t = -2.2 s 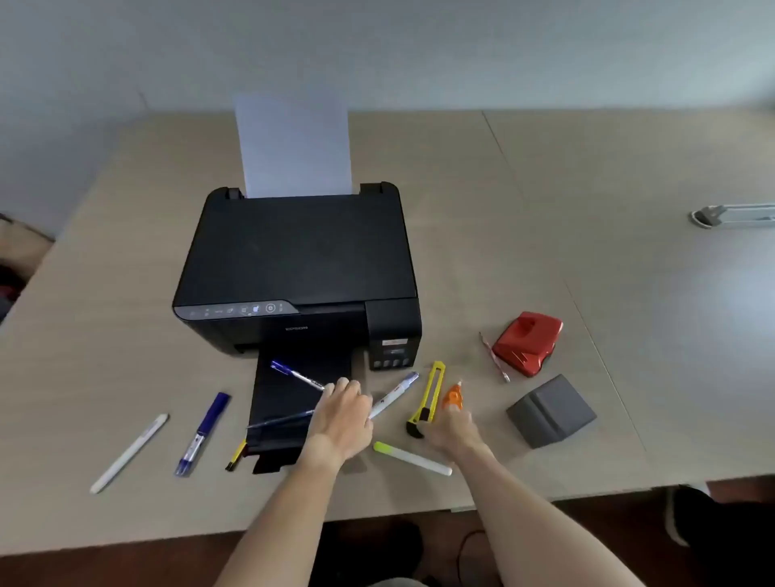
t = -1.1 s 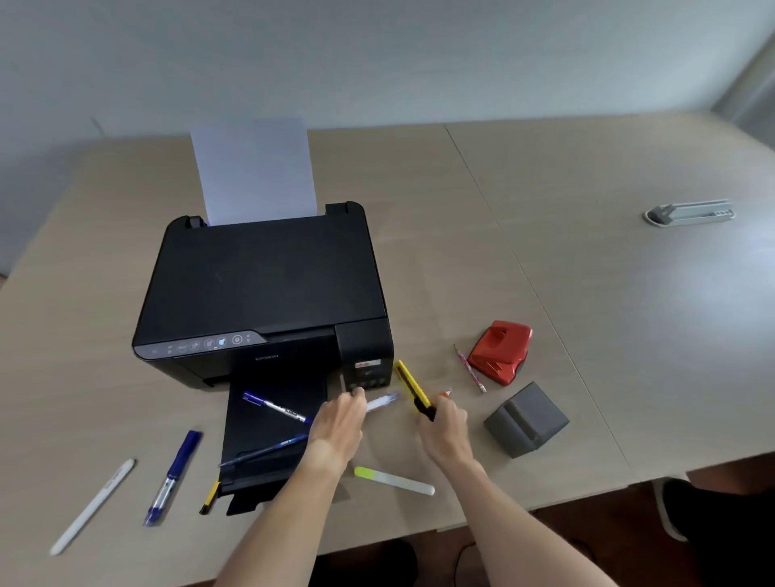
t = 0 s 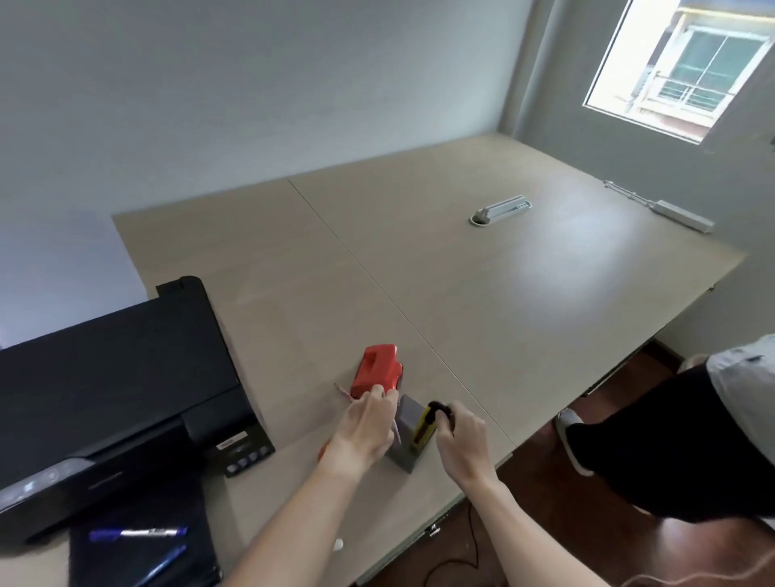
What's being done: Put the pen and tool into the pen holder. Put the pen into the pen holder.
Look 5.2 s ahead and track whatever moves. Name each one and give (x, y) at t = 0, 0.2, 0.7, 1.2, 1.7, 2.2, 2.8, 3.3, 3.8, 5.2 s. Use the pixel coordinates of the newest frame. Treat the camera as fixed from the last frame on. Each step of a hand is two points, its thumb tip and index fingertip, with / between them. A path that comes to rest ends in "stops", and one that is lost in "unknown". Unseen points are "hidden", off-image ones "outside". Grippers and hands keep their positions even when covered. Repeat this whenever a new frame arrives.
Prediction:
white marker with pale cap: (396, 433) (394, 431) (402, 413) stops
orange correction tape: (323, 451) (323, 451) (329, 446) (334, 441) (307, 458) (312, 441) (383, 427) (410, 444) stops
white highlighter with yellow-green tip: (338, 545) (338, 545) (338, 545) (322, 566) (328, 554) (416, 459) (427, 432) stops
thin blue pen: (157, 568) (157, 568) (157, 568) (157, 568) (157, 568) (157, 568) (157, 568) (157, 568) (157, 568) (245, 506)
pink pencil: (344, 392) (344, 392) (344, 392) (344, 392) (344, 392) (344, 392) (344, 392) (344, 392) (344, 392) (318, 430)
left hand: (377, 413)/(390, 403) (372, 424)/(389, 405) (333, 447)/(338, 435) (331, 454)/(329, 430) (305, 471)/(301, 450) (311, 453)/(314, 431) (387, 436)/(390, 416) (370, 424)/(376, 419) (211, 516)/(218, 516) (235, 513)/(245, 517)
right hand: (442, 411)/(432, 419) (443, 417)/(430, 409) (423, 509)/(420, 517) (321, 553)/(327, 541) (340, 544)/(347, 533) (440, 457)/(435, 457) (448, 423)/(445, 414) (444, 469)/(449, 480) (336, 468)/(332, 466) (326, 445)/(324, 451)

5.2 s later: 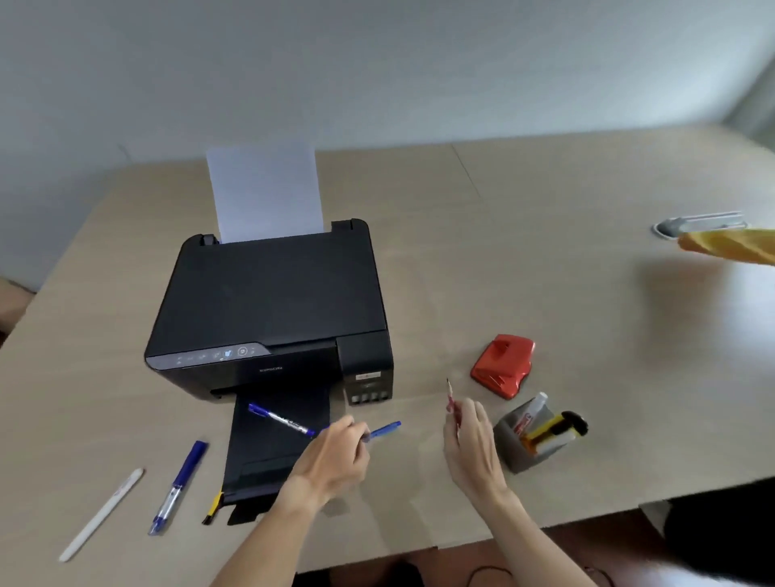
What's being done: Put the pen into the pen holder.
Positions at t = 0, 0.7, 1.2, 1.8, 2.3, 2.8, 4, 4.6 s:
thin blue pen: (369, 434) (499, 419) (526, 411) (559, 441) hidden hidden hidden hidden
pink pencil: (452, 397) (569, 437) (575, 434) (575, 434) hidden hidden hidden hidden
slim blue and white marker: (282, 420) (282, 420) (282, 420) (282, 420) (282, 420) (276, 405) (516, 404) (569, 441)
small yellow cutter: (213, 507) (213, 507) (213, 507) (213, 507) (213, 507) (223, 487) (442, 391) (552, 427)
left hand: (362, 437)/(367, 444) (481, 414)/(477, 414) (520, 400)/(540, 390) (336, 421)/(353, 425) (179, 458)/(183, 460) (217, 497)/(213, 492) (452, 383)/(450, 373) (566, 408)/(569, 401)
right hand: (451, 413)/(449, 418) (569, 437)/(567, 425) (572, 495)/(568, 509) (433, 437)/(438, 458) (251, 414)/(273, 413) (263, 409)/(274, 407) (564, 407)/(554, 413) (602, 447)/(595, 430)

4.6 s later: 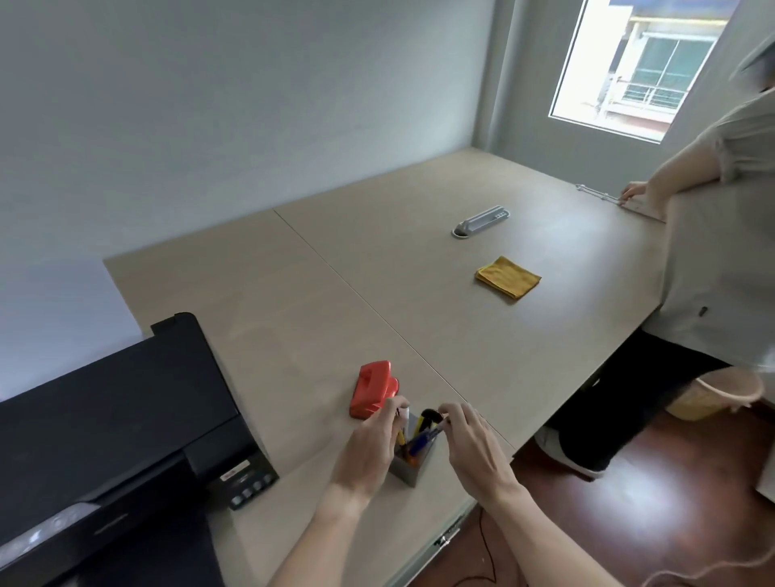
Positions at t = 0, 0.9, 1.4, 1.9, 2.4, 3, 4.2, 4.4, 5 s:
slim blue and white marker: (430, 436) (420, 449) (413, 459) hidden hidden hidden hidden hidden hidden
small yellow cutter: (401, 434) (412, 446) stops
thick blue marker: outside outside outside outside outside outside (429, 418) (422, 420) (414, 430)
white pen with pink tip: outside outside outside outside outside outside (390, 429) (385, 438) (385, 440)
left hand: (405, 413)/(408, 405) (347, 426)/(350, 435) (247, 496)/(234, 533) outside outside outside (385, 416)/(390, 408) (386, 420)/(391, 412) (380, 435)/(383, 439)
right hand: (450, 429)/(441, 417) (419, 423)/(425, 421) (263, 495)/(278, 503) outside outside outside (428, 411)/(429, 391) (420, 412)/(419, 398) (418, 428)/(416, 414)

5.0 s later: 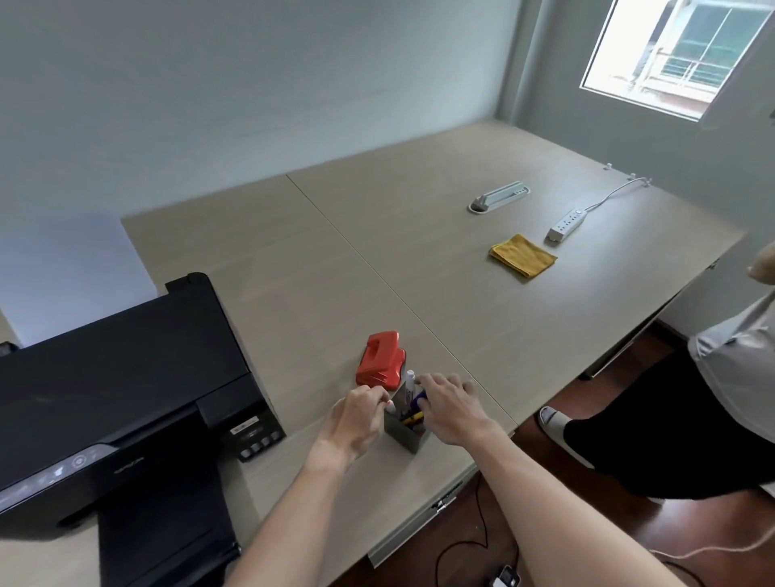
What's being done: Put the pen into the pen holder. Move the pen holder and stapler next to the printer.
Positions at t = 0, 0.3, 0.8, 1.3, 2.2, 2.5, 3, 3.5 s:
large yellow utility knife: hidden hidden hidden hidden (314, 367) (309, 358) (290, 336) (276, 307)
white marker with pale cap: (409, 382) (409, 382) (409, 382) (316, 362) (311, 352) (305, 345) (286, 325) (275, 297)
slim blue and white marker: hidden hidden hidden (309, 405) (296, 388) (289, 380) (270, 357) (256, 325)
small yellow cutter: (414, 418) (414, 418) (414, 418) (304, 386) (303, 368) (297, 359) (278, 338) (267, 308)
thick blue marker: (419, 398) (400, 394) (400, 394) (307, 373) (297, 355) (292, 346) (274, 325) (262, 296)
white pen with pink tip: (390, 405) (394, 411) (356, 406) (290, 387) (284, 369) (279, 361) (261, 341) (251, 309)
gray pen holder: (407, 421) (407, 421) (377, 421) (318, 400) (312, 385) (306, 377) (288, 357) (275, 330)
red hole punch: (380, 359) (380, 359) (380, 359) (380, 359) (380, 357) (368, 353) (350, 329) (332, 307)
left hand: (385, 400)/(388, 405) (379, 419)/(391, 407) (321, 447)/(331, 425) (290, 445)/(285, 433) (298, 388)/(297, 388) (294, 380)/(294, 375) (274, 358)/(268, 358) (259, 329)/(255, 329)
right hand: (423, 397)/(422, 383) (396, 413)/(425, 374) (373, 435)/(386, 388) (303, 419)/(318, 371) (374, 365)/(375, 335) (351, 357)/(362, 331) (334, 325)/(345, 307) (319, 299)/(326, 286)

